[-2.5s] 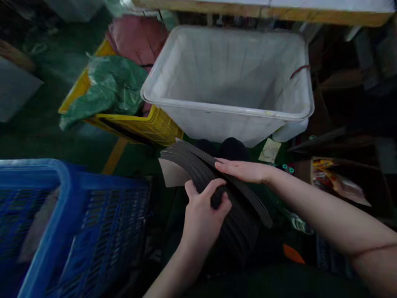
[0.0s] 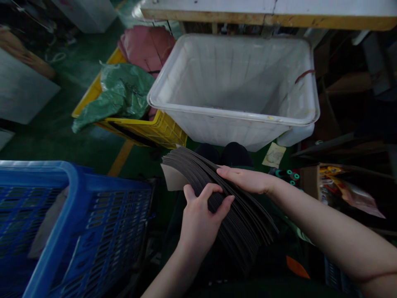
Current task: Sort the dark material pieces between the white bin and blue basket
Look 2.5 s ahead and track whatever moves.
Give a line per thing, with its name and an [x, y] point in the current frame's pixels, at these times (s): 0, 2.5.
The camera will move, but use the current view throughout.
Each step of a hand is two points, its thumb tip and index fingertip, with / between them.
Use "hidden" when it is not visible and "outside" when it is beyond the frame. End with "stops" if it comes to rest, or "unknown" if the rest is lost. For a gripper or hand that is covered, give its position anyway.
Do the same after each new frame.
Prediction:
stack of dark material pieces: [221, 199] [204, 234]
left hand: [228, 197]/[221, 194] [176, 224]/[182, 215]
right hand: [219, 170]/[208, 166] [178, 243]/[187, 194]

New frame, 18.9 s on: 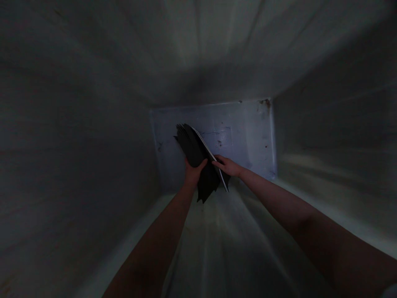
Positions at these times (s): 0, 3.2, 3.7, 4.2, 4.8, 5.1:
stack of dark material pieces: [201, 161] [211, 155] [202, 162] [203, 149] hidden hidden
left hand: [207, 160]/[192, 153] [207, 155]/[196, 148] [209, 156]/[187, 151] [201, 136]/[189, 126] unknown

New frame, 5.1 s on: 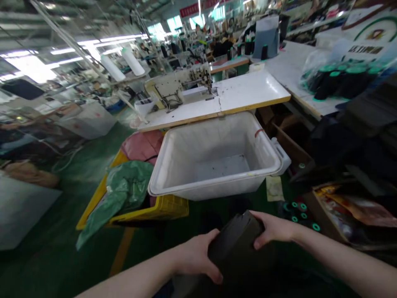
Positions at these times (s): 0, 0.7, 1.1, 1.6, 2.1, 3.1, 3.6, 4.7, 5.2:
stack of dark material pieces: [234, 255] [256, 273] [248, 269] [237, 271] [233, 266] [241, 290] [247, 272] [210, 278] [215, 275]
left hand: [221, 285]/[225, 240] outside/[248, 260] [259, 291]/[247, 253] outside/[196, 261] outside/[190, 272] outside/[182, 274] outside/[227, 259] outside outside/[209, 291]
right hand: [260, 249]/[241, 219] [298, 296]/[273, 245] outside/[278, 235] [284, 280]/[272, 235] [282, 276]/[271, 226] [292, 291]/[272, 241] [283, 282]/[268, 233] [234, 277]/[233, 254] [221, 295]/[229, 248]

